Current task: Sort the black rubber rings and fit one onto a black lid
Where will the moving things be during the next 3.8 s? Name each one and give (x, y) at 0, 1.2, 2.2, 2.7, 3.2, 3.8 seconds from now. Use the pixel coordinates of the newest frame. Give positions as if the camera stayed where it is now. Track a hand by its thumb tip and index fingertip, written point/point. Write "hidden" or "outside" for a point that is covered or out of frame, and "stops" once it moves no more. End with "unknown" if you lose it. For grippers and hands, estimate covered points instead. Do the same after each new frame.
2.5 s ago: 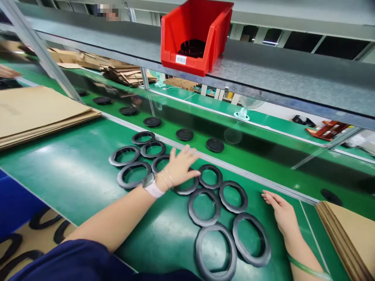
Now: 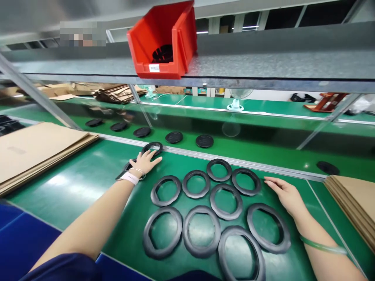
black rubber ring: (163, 232) (161, 220) hidden hidden (208, 187) (218, 202)
round black lid: (328, 168) (328, 168) (323, 164) (305, 160) (283, 158) (239, 185)
black rubber ring: (152, 149) (204, 163) stops
black rubber ring: (129, 168) (176, 168) stops
left hand: (162, 157)/(158, 150) (152, 241)/(156, 236) unknown
right hand: (267, 182)/(264, 178) (268, 182)/(265, 179) (294, 158)/(299, 154) (298, 157)/(304, 157) (281, 153)/(284, 156) (242, 187)/(239, 187)

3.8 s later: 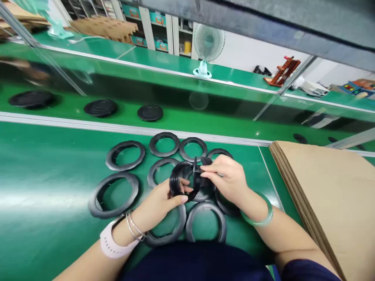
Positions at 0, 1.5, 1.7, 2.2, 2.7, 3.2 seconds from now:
black rubber ring: (184, 181) (190, 184) (190, 184) (188, 183) (189, 190) (187, 189)
round black lid: (197, 173) (189, 182) (190, 182) (189, 183) (191, 190) (188, 189)
left hand: (188, 196)/(186, 187) (186, 201)/(184, 182) (186, 201)/(183, 183) (187, 201)/(182, 182) (191, 202)/(183, 179) (186, 191)/(181, 182)
right hand: (203, 171)/(201, 169) (192, 186)/(190, 186) (193, 186)/(188, 183) (195, 178)/(192, 168) (195, 176)/(199, 175) (189, 186)/(192, 171)

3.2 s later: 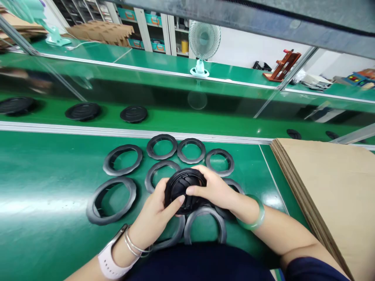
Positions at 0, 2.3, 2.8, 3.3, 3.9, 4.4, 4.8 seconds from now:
black rubber ring: (186, 191) hidden hidden (187, 118) stops
round black lid: (186, 192) hidden hidden (187, 118) stops

